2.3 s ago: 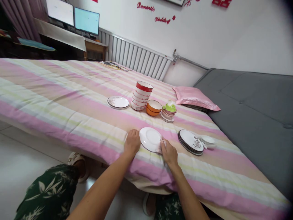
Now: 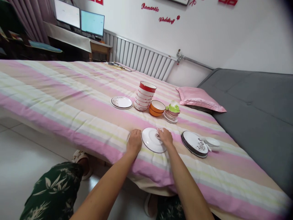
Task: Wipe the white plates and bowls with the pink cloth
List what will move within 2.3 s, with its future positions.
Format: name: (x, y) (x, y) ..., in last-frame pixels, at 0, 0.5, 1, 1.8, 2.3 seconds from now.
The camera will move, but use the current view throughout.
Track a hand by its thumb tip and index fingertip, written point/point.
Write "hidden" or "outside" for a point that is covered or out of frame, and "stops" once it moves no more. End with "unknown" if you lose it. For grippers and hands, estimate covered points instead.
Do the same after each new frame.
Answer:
pale pink cloth: (159, 134) (164, 145) (161, 151) (144, 141) (150, 129)
right hand: (160, 130)/(160, 132) (166, 142)/(165, 139) (162, 151)/(162, 144) (147, 142)/(142, 138) (151, 127)/(150, 128)

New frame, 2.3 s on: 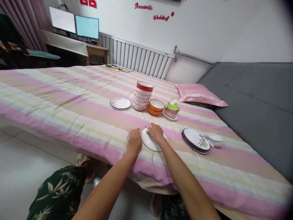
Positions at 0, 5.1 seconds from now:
pale pink cloth: (149, 128) (165, 137)
right hand: (150, 127)/(149, 128) (166, 134)/(165, 132)

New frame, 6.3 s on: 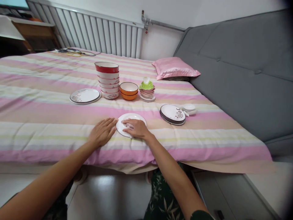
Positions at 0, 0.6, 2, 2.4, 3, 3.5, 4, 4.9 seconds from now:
pale pink cloth: (129, 126) (137, 124) (129, 133) (116, 134) (136, 134) (146, 120) (144, 126) (136, 121)
right hand: (124, 130)/(122, 123) (135, 121)/(132, 120) (130, 134)/(121, 129) (116, 135)/(113, 131) (137, 135)/(131, 137) (145, 116)/(145, 112) (144, 127)/(140, 122) (132, 122)/(134, 115)

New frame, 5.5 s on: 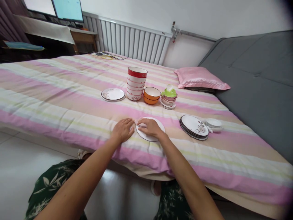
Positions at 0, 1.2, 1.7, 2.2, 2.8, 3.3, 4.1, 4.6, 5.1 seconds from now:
pale pink cloth: (141, 126) (171, 130) (164, 133) (159, 132) (159, 128) stops
right hand: (139, 128)/(137, 125) (170, 124)/(169, 121) (162, 129)/(159, 126) (159, 130)/(155, 125) (159, 127)/(157, 121) stops

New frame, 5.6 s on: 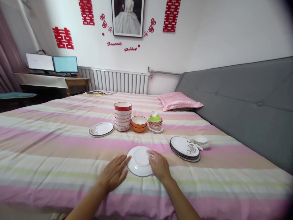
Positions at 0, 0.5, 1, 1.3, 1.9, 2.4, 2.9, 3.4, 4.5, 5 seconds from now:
pale pink cloth: (152, 158) (152, 157) (152, 157) (153, 157) (153, 158) (145, 152) (142, 159) (147, 170) (138, 159) (138, 158)
right hand: (151, 158)/(149, 151) (152, 158)/(149, 151) (152, 158)/(149, 151) (152, 158)/(149, 151) (153, 157)/(149, 152) (145, 154)/(144, 147) (140, 161)/(137, 155) (145, 166)/(137, 163) (140, 160)/(132, 156) (141, 156)/(135, 152)

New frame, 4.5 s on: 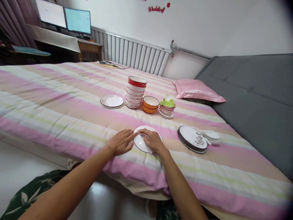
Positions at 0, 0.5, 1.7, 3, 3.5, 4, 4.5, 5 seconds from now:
pale pink cloth: (143, 135) (143, 135) (142, 142) (156, 142) (148, 137) (156, 134) (147, 130) (138, 137)
right hand: (145, 137)/(138, 131) (146, 133)/(141, 128) (141, 147)/(138, 138) (153, 136)/(157, 130) (153, 145)/(149, 136) (155, 133)/(154, 128) (144, 136)/(145, 127) (135, 144)/(134, 135)

